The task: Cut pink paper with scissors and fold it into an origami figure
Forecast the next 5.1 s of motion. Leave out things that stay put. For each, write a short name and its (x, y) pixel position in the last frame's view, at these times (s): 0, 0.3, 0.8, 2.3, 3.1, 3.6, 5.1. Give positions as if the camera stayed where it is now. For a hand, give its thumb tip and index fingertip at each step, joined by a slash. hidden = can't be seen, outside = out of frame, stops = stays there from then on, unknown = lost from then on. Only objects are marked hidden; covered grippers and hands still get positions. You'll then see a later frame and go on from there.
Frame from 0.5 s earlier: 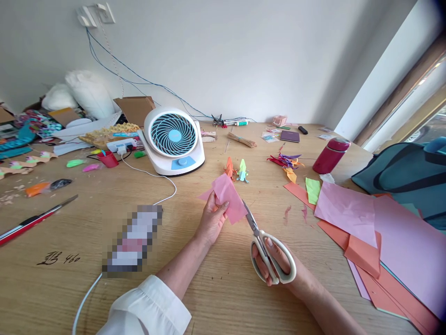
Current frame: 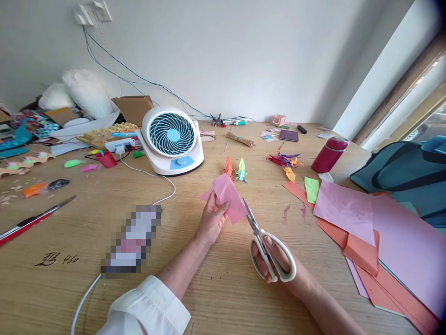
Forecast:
folded pink paper triangle: (228, 196) (228, 196) (230, 198) (235, 202) (238, 204) (240, 205) (243, 207)
left hand: (230, 201)/(224, 187) (230, 201)/(223, 186) (234, 204)/(227, 188) (241, 209)/(234, 190) (244, 210)/(236, 190) (247, 212)/(239, 192) (251, 215)/(243, 193)
right hand: (264, 237)/(253, 255) (263, 237)/(252, 256) (266, 235)/(252, 253) (267, 231)/(252, 247) (269, 231)/(254, 248) (272, 229)/(255, 246) (271, 228)/(256, 246)

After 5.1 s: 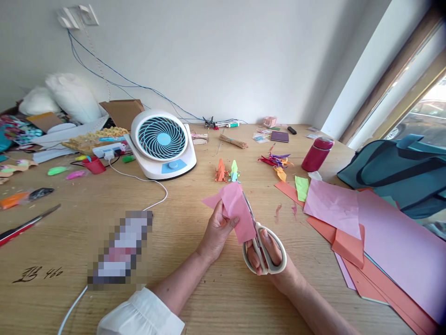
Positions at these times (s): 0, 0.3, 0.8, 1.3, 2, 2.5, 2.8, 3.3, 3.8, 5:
white-handled scissors: (256, 230) (251, 234) (272, 214) (271, 222) (286, 217) (259, 233) (252, 242) (249, 248) (253, 239) (253, 242)
folded pink paper triangle: (234, 208) (225, 202) (222, 204) (239, 231) (245, 215) (219, 200) (216, 199) (216, 200) (223, 202) (219, 208)
left hand: (242, 216)/(234, 195) (230, 209)/(223, 190) (221, 208)/(221, 193) (240, 226)/(249, 212) (245, 228)/(243, 230) (218, 202)/(218, 199) (216, 200)/(215, 202) (216, 201)/(215, 201) (221, 205)/(221, 201) (220, 211)/(221, 199)
right hand: (262, 228)/(248, 246) (258, 233)/(244, 252) (267, 224)/(262, 219) (264, 229)/(263, 224) (266, 225)/(272, 221) (265, 237)/(249, 251) (257, 243)/(244, 263) (255, 250)/(243, 278) (261, 242)/(246, 263) (259, 245)/(249, 269)

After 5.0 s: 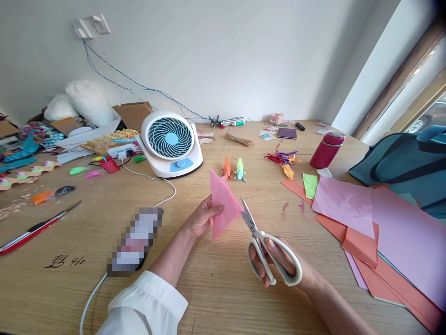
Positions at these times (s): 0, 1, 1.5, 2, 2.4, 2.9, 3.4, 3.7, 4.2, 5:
white-handled scissors: (258, 237) (256, 239) (255, 238) (255, 236) (256, 236) (257, 234) (274, 219) (284, 209) (298, 204) (316, 202)
folded pink paper triangle: (224, 205) (223, 205) (224, 207) (227, 209) (229, 211) (230, 212) (232, 214) (246, 236) (247, 232) (241, 220)
pink paper offcut strip: hidden hidden hidden hidden hidden hidden hidden (265, 229) (275, 224) (313, 214)
left hand: (226, 207)/(227, 196) (226, 208)/(227, 194) (228, 211)/(230, 195) (231, 213)/(233, 198) (232, 215)/(235, 201) (233, 216)/(235, 204) (235, 216)/(236, 204) (250, 240)/(257, 218) (251, 235)/(256, 217) (243, 216)/(244, 204)
right hand: (264, 240)/(255, 263) (260, 243)/(254, 263) (258, 241)/(253, 260) (259, 240)/(254, 259) (259, 240)/(253, 259) (260, 236)/(255, 255) (267, 223)/(263, 224) (271, 218)/(269, 214) (282, 212)/(286, 209) (320, 210)/(323, 207)

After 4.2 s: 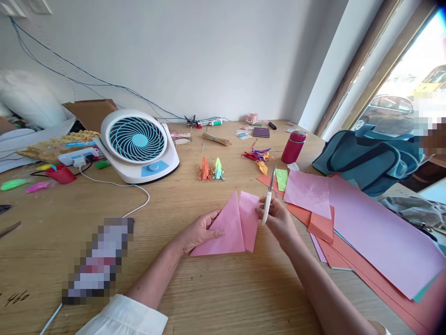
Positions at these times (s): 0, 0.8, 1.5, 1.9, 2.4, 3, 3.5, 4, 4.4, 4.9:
white-handled scissors: (268, 198) (286, 194) (293, 203) stops
folded pink paper triangle: (226, 231) (217, 221) (224, 213) (233, 201) (235, 220) (231, 217) (192, 219) (186, 218) stops
wrinkled pink paper sheet: (307, 193) (307, 193) (307, 193) (307, 193) (307, 193) (307, 193) (307, 193) (308, 184) (327, 144) (245, 234)
pink paper offcut strip: (250, 219) (284, 206) (289, 205) stops
left hand: (228, 233)/(233, 215) (220, 215)/(222, 204) (223, 218)/(221, 194) (223, 212)/(201, 187) (212, 206)/(212, 192) (246, 249)/(251, 223) (229, 225)/(225, 206) (232, 228)/(229, 210) (228, 225)/(221, 204) (210, 205)/(213, 194)
right hand: (256, 206)/(261, 203) (290, 201)/(293, 198) (245, 210)/(240, 217) (244, 218)/(245, 223) (251, 218)/(238, 207) (255, 213)/(247, 205) (324, 182)/(328, 179) (325, 176)/(330, 174) (348, 145)/(345, 148) (259, 202)/(262, 207)

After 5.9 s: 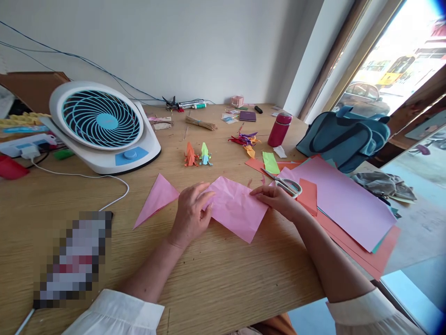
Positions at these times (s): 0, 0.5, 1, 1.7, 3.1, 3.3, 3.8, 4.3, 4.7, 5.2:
wrinkled pink paper sheet: (233, 207) (230, 210) (223, 219) (215, 240) (217, 231) (218, 230) (212, 244) (216, 247) (214, 240) (218, 234)
left hand: (210, 205)/(218, 195) (231, 228)/(248, 212) (226, 241)/(248, 226) (237, 264)/(239, 274) (227, 220)/(227, 224) (228, 219)/(228, 220) (224, 224)/(226, 224) (225, 220)/(223, 227) (219, 212)/(223, 219) (221, 212)/(226, 217)
right hand: (254, 197)/(250, 197) (254, 198)/(250, 199) (268, 240)/(253, 219) (261, 261)/(252, 262) (254, 238)/(262, 248) (254, 238)/(262, 247) (254, 240)/(261, 248) (260, 230)/(259, 209) (247, 215)/(242, 216) (244, 210)/(243, 215)

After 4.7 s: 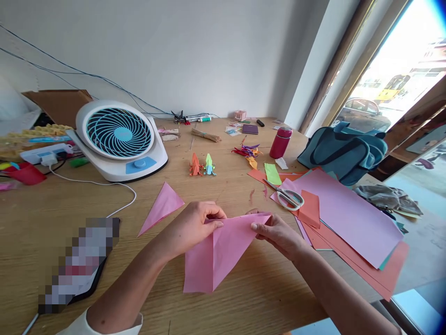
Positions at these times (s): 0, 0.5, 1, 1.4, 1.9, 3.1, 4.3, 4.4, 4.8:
wrinkled pink paper sheet: (218, 248) (221, 244) (220, 247) (220, 246) (220, 252) (224, 250) (224, 245) stops
left hand: (223, 221)/(227, 228) (224, 221)/(229, 226) (230, 225)/(225, 231) (226, 224)/(222, 233) (224, 228)/(221, 237) (225, 229)/(219, 242) (221, 228)/(218, 242) (221, 227)/(218, 241) (222, 226)/(218, 236)
right hand: (250, 224)/(245, 226) (246, 220)/(246, 225) (249, 218)/(246, 226) (252, 216)/(251, 224) (255, 213)/(251, 217) (262, 211)/(261, 216) (262, 211)/(263, 220) stops

